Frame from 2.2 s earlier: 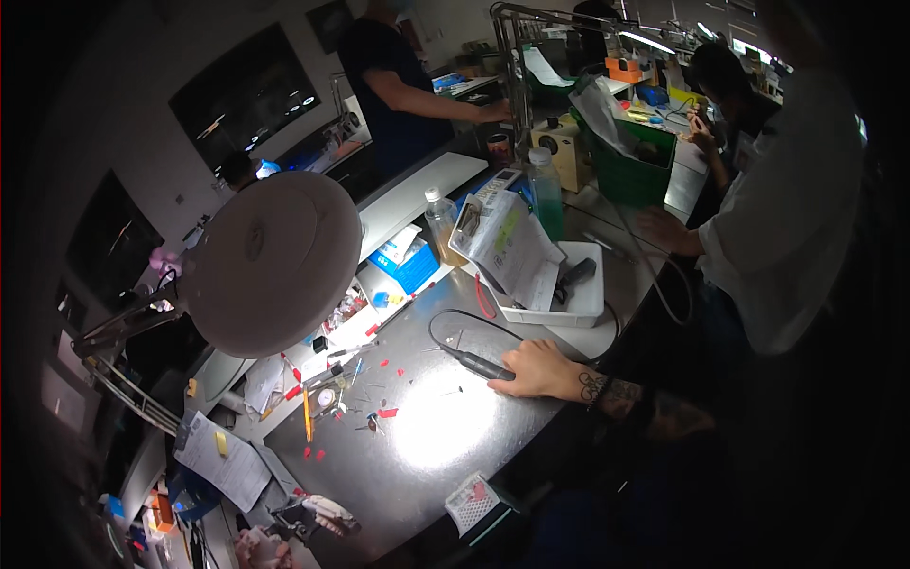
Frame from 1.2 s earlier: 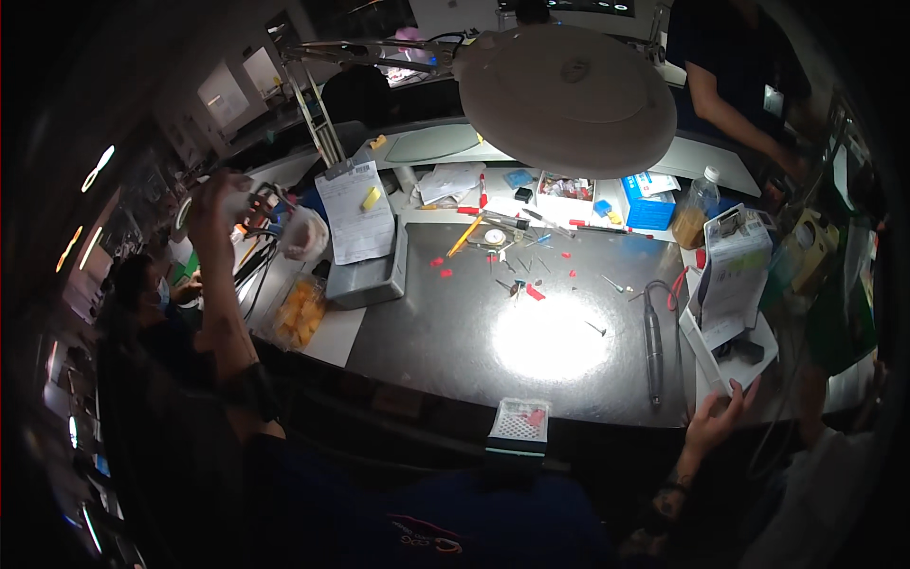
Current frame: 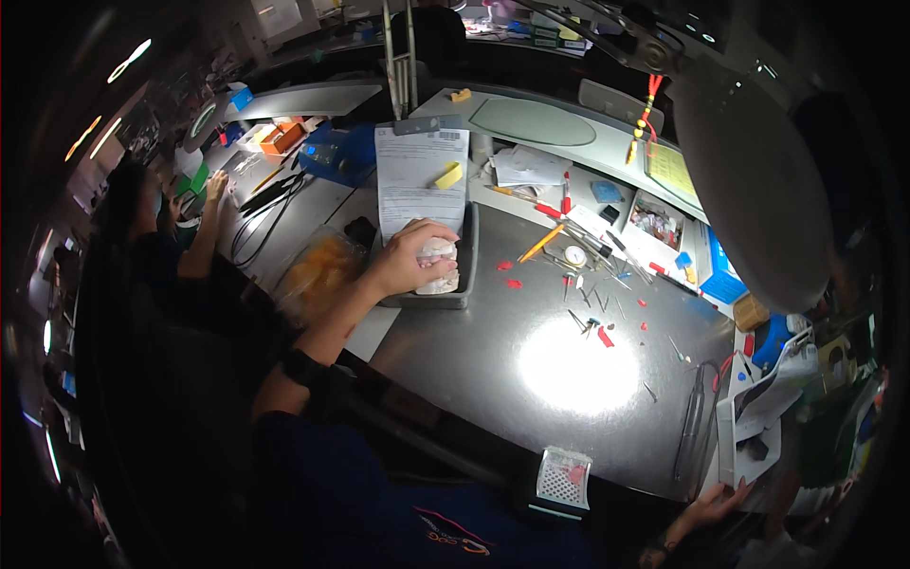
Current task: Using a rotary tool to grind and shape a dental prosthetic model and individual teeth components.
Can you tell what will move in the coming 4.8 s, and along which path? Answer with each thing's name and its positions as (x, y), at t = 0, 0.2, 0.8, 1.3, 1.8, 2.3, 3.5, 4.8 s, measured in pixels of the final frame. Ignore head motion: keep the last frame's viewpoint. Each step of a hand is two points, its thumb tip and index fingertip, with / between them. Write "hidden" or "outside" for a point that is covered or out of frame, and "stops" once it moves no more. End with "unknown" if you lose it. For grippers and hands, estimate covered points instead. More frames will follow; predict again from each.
gray tray with clipped form: (429, 249) (429, 249) (429, 249) (429, 249) (429, 249) (429, 249) (427, 256) (378, 222)
left hand: (450, 265)/(451, 238) (438, 259)/(439, 232) (447, 270)/(453, 234) (398, 271)/(426, 228) (385, 259)/(384, 224) (425, 258)/(426, 231) (400, 207)/(391, 205) (362, 186)/(354, 180)
right hand: (727, 487)/(746, 478) (725, 485)/(745, 476) (725, 489)/(746, 486) (722, 486)/(743, 474) (722, 492)/(743, 482) (726, 489)/(739, 480) (721, 491)/(743, 485) (751, 435)/(761, 428)

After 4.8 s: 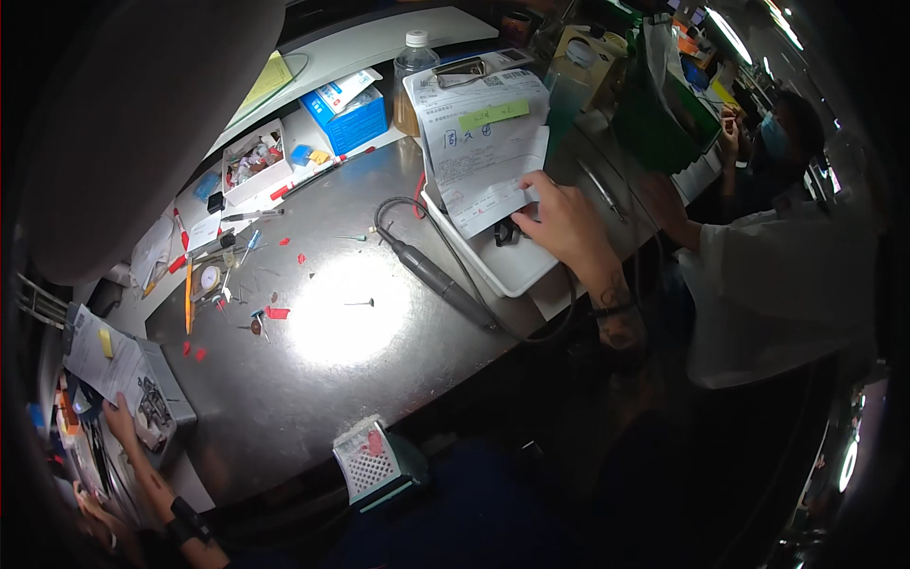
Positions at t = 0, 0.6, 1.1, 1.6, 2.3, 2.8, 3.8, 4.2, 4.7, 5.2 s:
dental model on black hinged articulator: (506, 230) (506, 230) (502, 224) (401, 278) (307, 371) (307, 361) (266, 355) stops
left hand: (115, 391)/(110, 392) (112, 400)/(104, 398) (93, 388)/(76, 382) (333, 385)/(266, 277) (281, 400)/(268, 366) (282, 393)/(267, 368) (284, 324)/(270, 299) (282, 318)/(267, 297) (279, 318)/(267, 294) (271, 313)/(264, 293)
right hand: (526, 206)/(531, 189) (508, 197)/(511, 177) (519, 230)/(511, 194) (463, 260)/(456, 258) (532, 227)/(535, 212) (547, 247)/(542, 242) (291, 306)/(278, 293) stops

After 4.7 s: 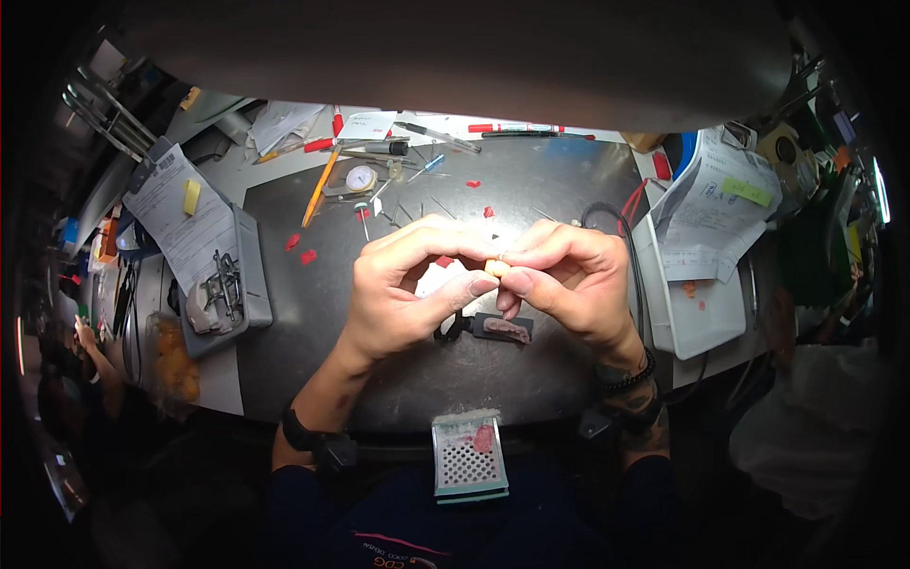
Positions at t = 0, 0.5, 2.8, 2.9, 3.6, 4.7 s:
left hand: (483, 285)/(485, 251) (476, 273)/(486, 249) (472, 279)/(464, 227) (473, 281)/(462, 228) (473, 297)/(455, 241) (477, 290)/(464, 242)
right hand: (511, 279)/(507, 266) (501, 278)/(502, 266) (491, 269)/(481, 258) (493, 269)/(481, 259) (499, 282)/(480, 273) (503, 287)/(491, 285)

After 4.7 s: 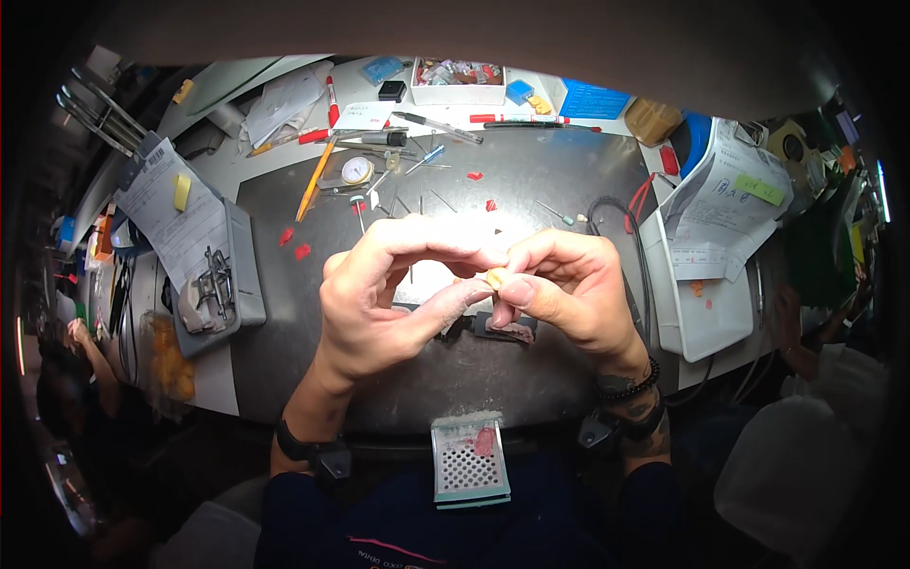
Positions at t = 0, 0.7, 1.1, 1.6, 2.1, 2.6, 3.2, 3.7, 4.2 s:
dental model on black hinged articulator: (459, 326) (459, 326) (459, 326) (459, 326) (459, 326) (468, 326) (467, 343) (473, 342) (472, 416)
small yellowish tooth crown: (496, 279) (496, 267) (489, 268) (490, 263) (480, 248) (488, 326) (483, 331) (494, 328) (514, 383)
left hand: (481, 289)/(467, 237) (475, 277)/(439, 216) (478, 284)/(448, 193) (480, 288)/(474, 215) (466, 274)/(467, 234) (476, 334)/(498, 302) (480, 353)/(487, 326) (476, 339)/(480, 324) (509, 444)/(513, 361)
right hand: (509, 287)/(495, 284) (508, 273)/(488, 268) (510, 274)/(486, 266) (502, 281)/(504, 259) (510, 267)/(526, 252) (521, 336)/(522, 319) (516, 345)/(515, 337) (514, 346)/(514, 330) (532, 438)/(556, 362)

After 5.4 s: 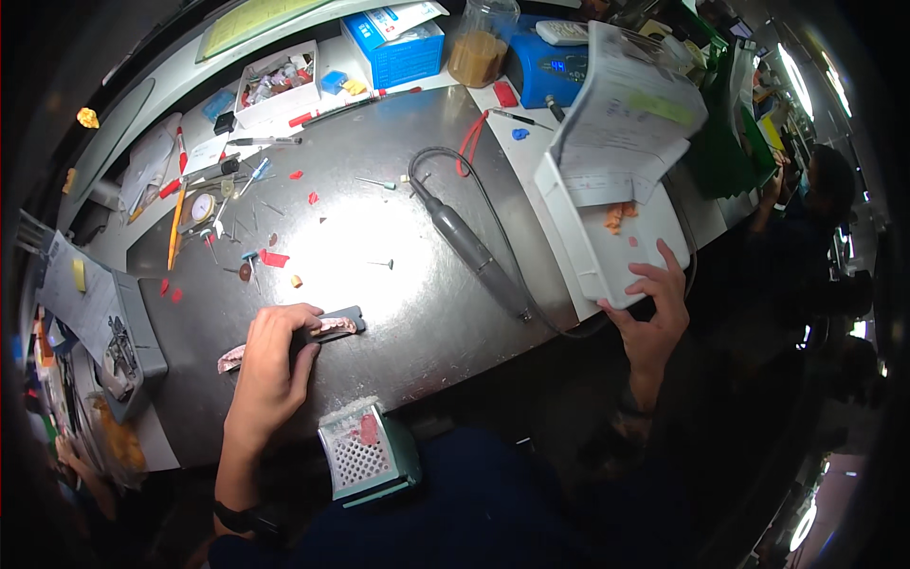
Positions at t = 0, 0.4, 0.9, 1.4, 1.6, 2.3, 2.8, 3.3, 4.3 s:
dark gray rotary handpiece: (472, 252) (472, 252) (477, 235) (555, 193) (503, 269) (410, 293) (470, 301) (469, 308) (433, 294)
white plastic tray: (619, 235) (636, 227) stops
paper form with green sticky note: (627, 125) (648, 137) stops
dental model on black hinged articulator: (301, 334) (296, 327) (283, 325) stops
left hand: (309, 349)/(311, 326) (314, 334)/(317, 309) (402, 310)/(390, 268) (508, 291)/(516, 258) (433, 292)/(438, 257) (188, 231)/(184, 211) (216, 197)/(216, 182) (237, 177)/(227, 180) (304, 266)/(318, 235)
right hand: (599, 299)/(635, 294) (631, 290)/(654, 279) (484, 257)/(504, 247) (488, 248)/(499, 272) (463, 242)/(472, 277) (490, 280)/(452, 287) (525, 269)/(500, 300) (527, 279)/(496, 302) (510, 283)/(478, 298)

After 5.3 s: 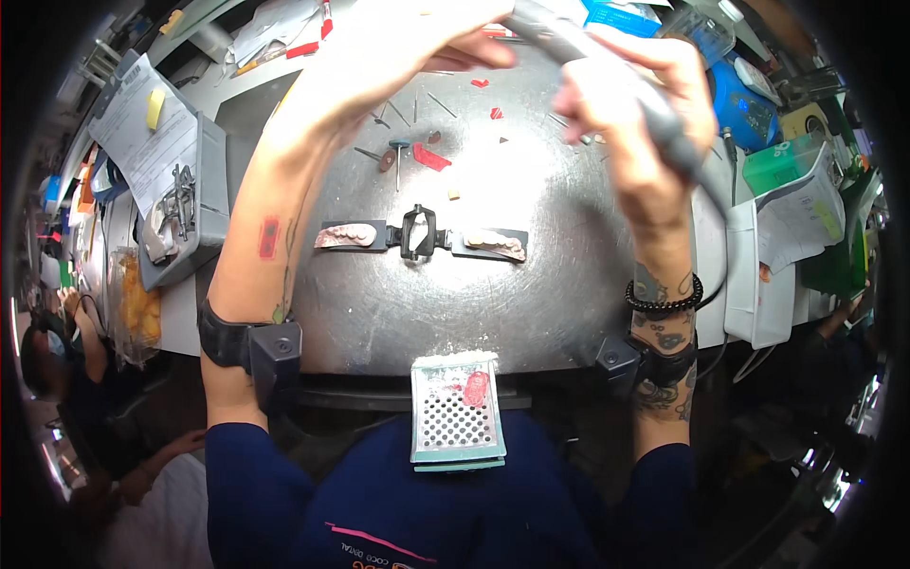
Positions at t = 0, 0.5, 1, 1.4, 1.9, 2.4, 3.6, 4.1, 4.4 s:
dark gray rotary handpiece: (604, 78) (692, 135) (684, 131) (652, 167) (674, 153) (624, 162) (629, 163) (619, 167) (603, 176)
dental model on black hinged articulator: (417, 233) (417, 233) (417, 233) (417, 233) (417, 233) (417, 233) (417, 233) (473, 166) (473, 166)
small yellowish tooth crown: (473, 238) (473, 238) (473, 238) (473, 238) (473, 238) (473, 238) (473, 238) (474, 184) (475, 153)
bur with green grinding wheel: (585, 117) (609, 96) (581, 94) (545, 52) (577, 46) (504, 56) (503, 71) (502, 97) (506, 95)
small red articulating paper scrap: (496, 114) (496, 114) (502, 115) (511, 114) (516, 117) (501, 128) (505, 135) (502, 147) (495, 148)
left hand: (512, 30)/(528, 16) (449, 154)/(446, 135) (499, 109)/(489, 100) (477, 121)/(476, 123) (509, 118)/(497, 118) (493, 137)/(503, 156) (489, 143)/(487, 137) (476, 174)/(475, 148) (475, 158)/(477, 140)
right hand: (593, 71)/(601, 36) (679, 104)/(668, 111) (649, 94)/(644, 109) (552, 105)/(566, 76) (584, 104)/(605, 70) (519, 137)/(542, 85) (524, 130)/(543, 92) (519, 139)/(529, 108) (508, 139)/(519, 109)

